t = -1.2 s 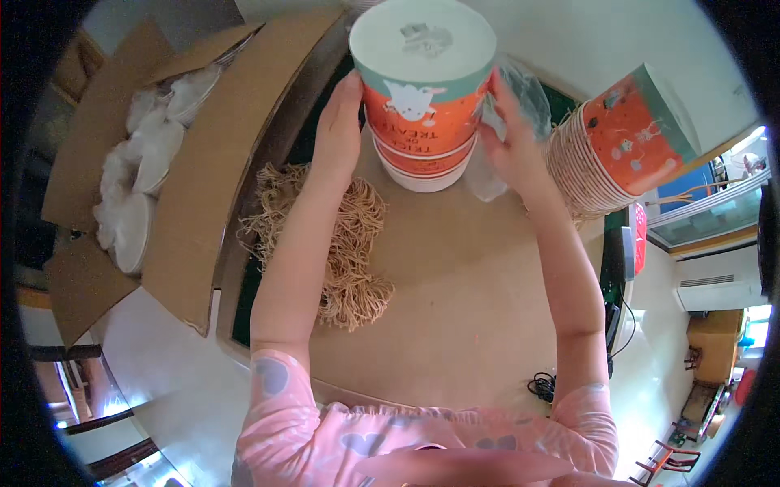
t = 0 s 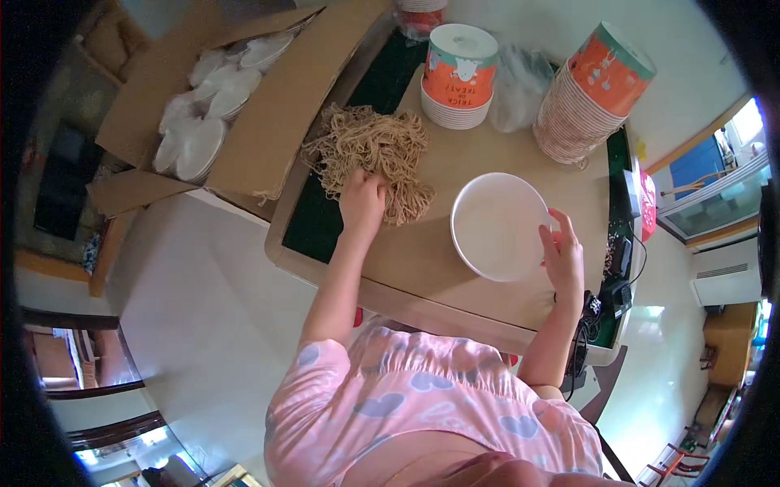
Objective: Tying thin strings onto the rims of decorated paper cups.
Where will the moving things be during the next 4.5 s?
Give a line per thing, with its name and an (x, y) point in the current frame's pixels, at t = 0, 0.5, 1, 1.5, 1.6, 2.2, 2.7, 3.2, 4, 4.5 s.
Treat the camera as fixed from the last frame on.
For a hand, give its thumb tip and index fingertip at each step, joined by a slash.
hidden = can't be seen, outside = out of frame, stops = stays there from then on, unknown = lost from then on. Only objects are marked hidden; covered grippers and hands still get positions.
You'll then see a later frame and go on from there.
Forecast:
orange and teal decorated paper cup: (502, 226) (502, 221) (502, 221) (502, 221) (502, 221) (502, 221) (502, 221) (501, 281) (476, 296) (478, 234)
thin tan string: hidden hidden (361, 99) (458, 271) (462, 276) (476, 280) (506, 273) (527, 277) (557, 284) (559, 326)
left hand: (382, 184)/(380, 183) (385, 170)/(382, 167) (355, 71)/(356, 78) (452, 274)/(449, 270) (455, 281)/(451, 277) (473, 287)/(479, 266) (500, 267)/(495, 266) (501, 339)/(515, 313) (448, 315)/(459, 300) (487, 291)/(497, 239)
right hand: (546, 231)/(552, 214) (512, 271)/(507, 257) (480, 281)/(474, 270) (465, 272)/(455, 263) (476, 270)/(463, 269) (477, 292)/(473, 288) (501, 276)/(506, 276) (661, 309)/(662, 311) (569, 254)/(571, 252) (535, 230)/(534, 228)

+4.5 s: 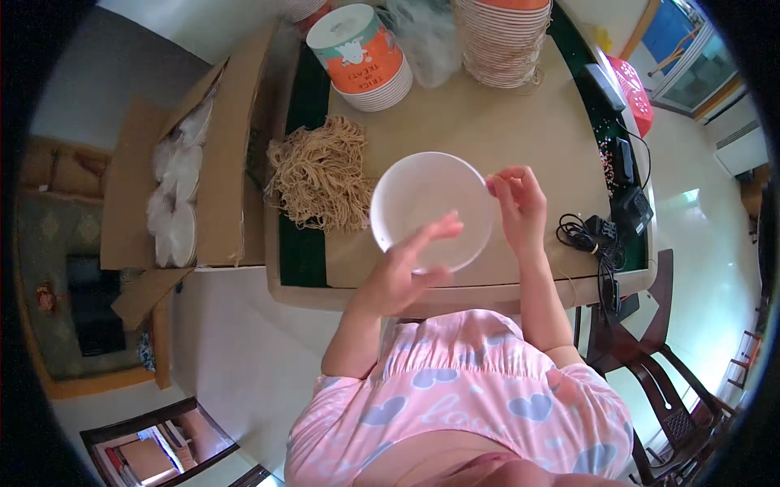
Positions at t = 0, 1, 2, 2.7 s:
orange and teal decorated paper cup: (433, 212) (413, 206) (428, 206) (415, 208)
thin tan string: (564, 275) (538, 281) (529, 266) (524, 266)
left hand: (452, 274)/(446, 212) (418, 234)/(417, 211) (420, 244)/(421, 193) (399, 254)/(403, 194)
right hand: (496, 179)/(496, 177) (464, 198)/(464, 193) (460, 210)/(464, 202) (457, 205)/(460, 200)

